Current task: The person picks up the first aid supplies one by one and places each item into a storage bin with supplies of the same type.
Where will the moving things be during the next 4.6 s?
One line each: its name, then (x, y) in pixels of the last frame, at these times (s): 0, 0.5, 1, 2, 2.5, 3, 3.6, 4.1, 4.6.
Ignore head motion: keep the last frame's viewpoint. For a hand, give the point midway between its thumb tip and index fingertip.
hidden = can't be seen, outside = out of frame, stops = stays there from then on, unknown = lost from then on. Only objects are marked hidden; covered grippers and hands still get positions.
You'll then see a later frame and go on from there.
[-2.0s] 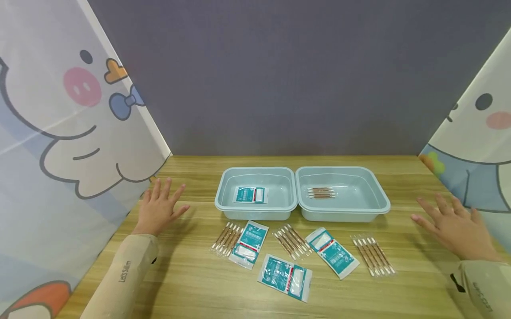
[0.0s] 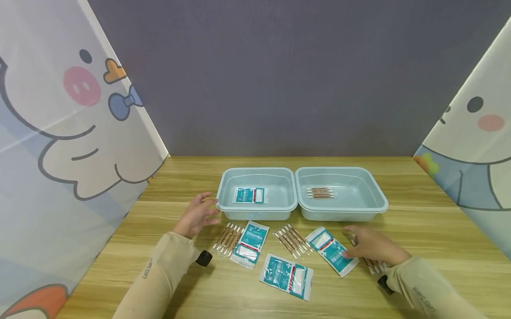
teal and white sachet: (332, 252) (332, 252) (332, 251) (326, 252) (323, 248) (322, 246) (302, 223) (285, 193) (265, 183)
right hand: (347, 247) (338, 250) (336, 253) (331, 248) (328, 246) (328, 249) (311, 226) (292, 193) (270, 181)

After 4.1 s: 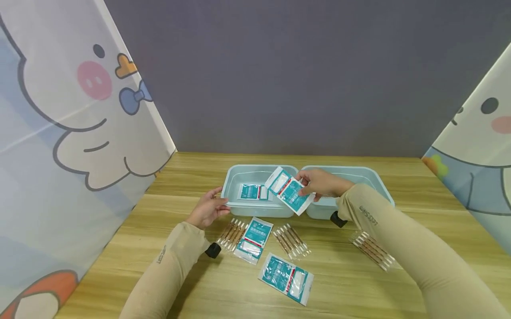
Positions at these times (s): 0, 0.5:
teal and white sachet: (290, 191) (270, 180)
right hand: (296, 191) (274, 178)

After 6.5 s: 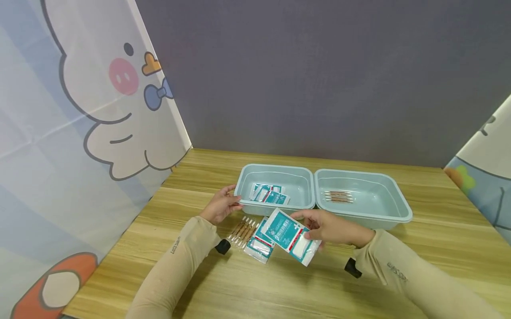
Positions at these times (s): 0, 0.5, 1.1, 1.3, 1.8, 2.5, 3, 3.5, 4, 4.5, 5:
teal and white sachet: (291, 237) (284, 216) (278, 198) (277, 191) (275, 177) (275, 175) (277, 181) (279, 187) (277, 199) stops
right hand: (297, 230) (290, 211) (284, 193) (283, 185) (280, 171) (279, 168) (281, 176) (281, 181) (282, 183) (271, 189) (262, 215)

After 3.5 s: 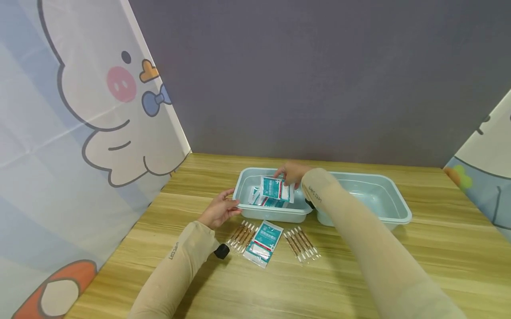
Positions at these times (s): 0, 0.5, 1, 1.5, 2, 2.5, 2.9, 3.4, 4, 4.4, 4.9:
teal and white sachet: (277, 190) (275, 202) stops
right hand: (279, 184) (281, 185) (269, 192) (261, 218) (259, 244) (258, 251) (257, 253) (256, 253) (257, 255) (258, 256) (263, 257)

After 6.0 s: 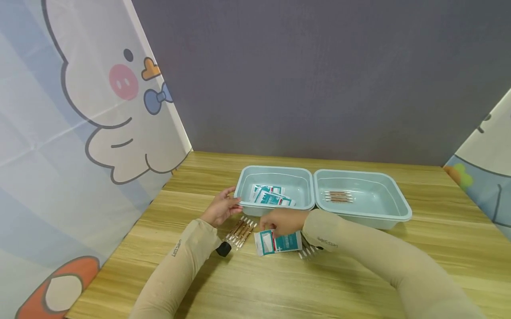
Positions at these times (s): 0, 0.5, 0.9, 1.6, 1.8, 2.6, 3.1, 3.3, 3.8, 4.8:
teal and white sachet: (278, 241) (276, 235) (275, 225) (269, 197) (266, 187) (275, 176) (276, 173) (276, 174) (283, 184) (283, 193)
right hand: (267, 241) (264, 232) (263, 222) (260, 191) (262, 178) (270, 164) (270, 163) (271, 165) (275, 177) (288, 174)

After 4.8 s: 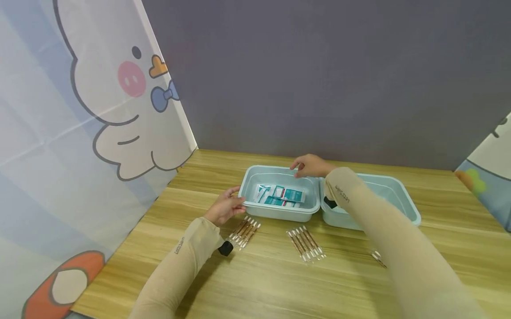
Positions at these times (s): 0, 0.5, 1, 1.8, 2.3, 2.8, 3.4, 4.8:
left hand: (242, 195) (229, 198) (219, 201) (224, 220) (231, 226) (241, 231) (241, 240) (249, 243)
right hand: (294, 175) (340, 179) (380, 183) (435, 199) (434, 210) (424, 212) stops

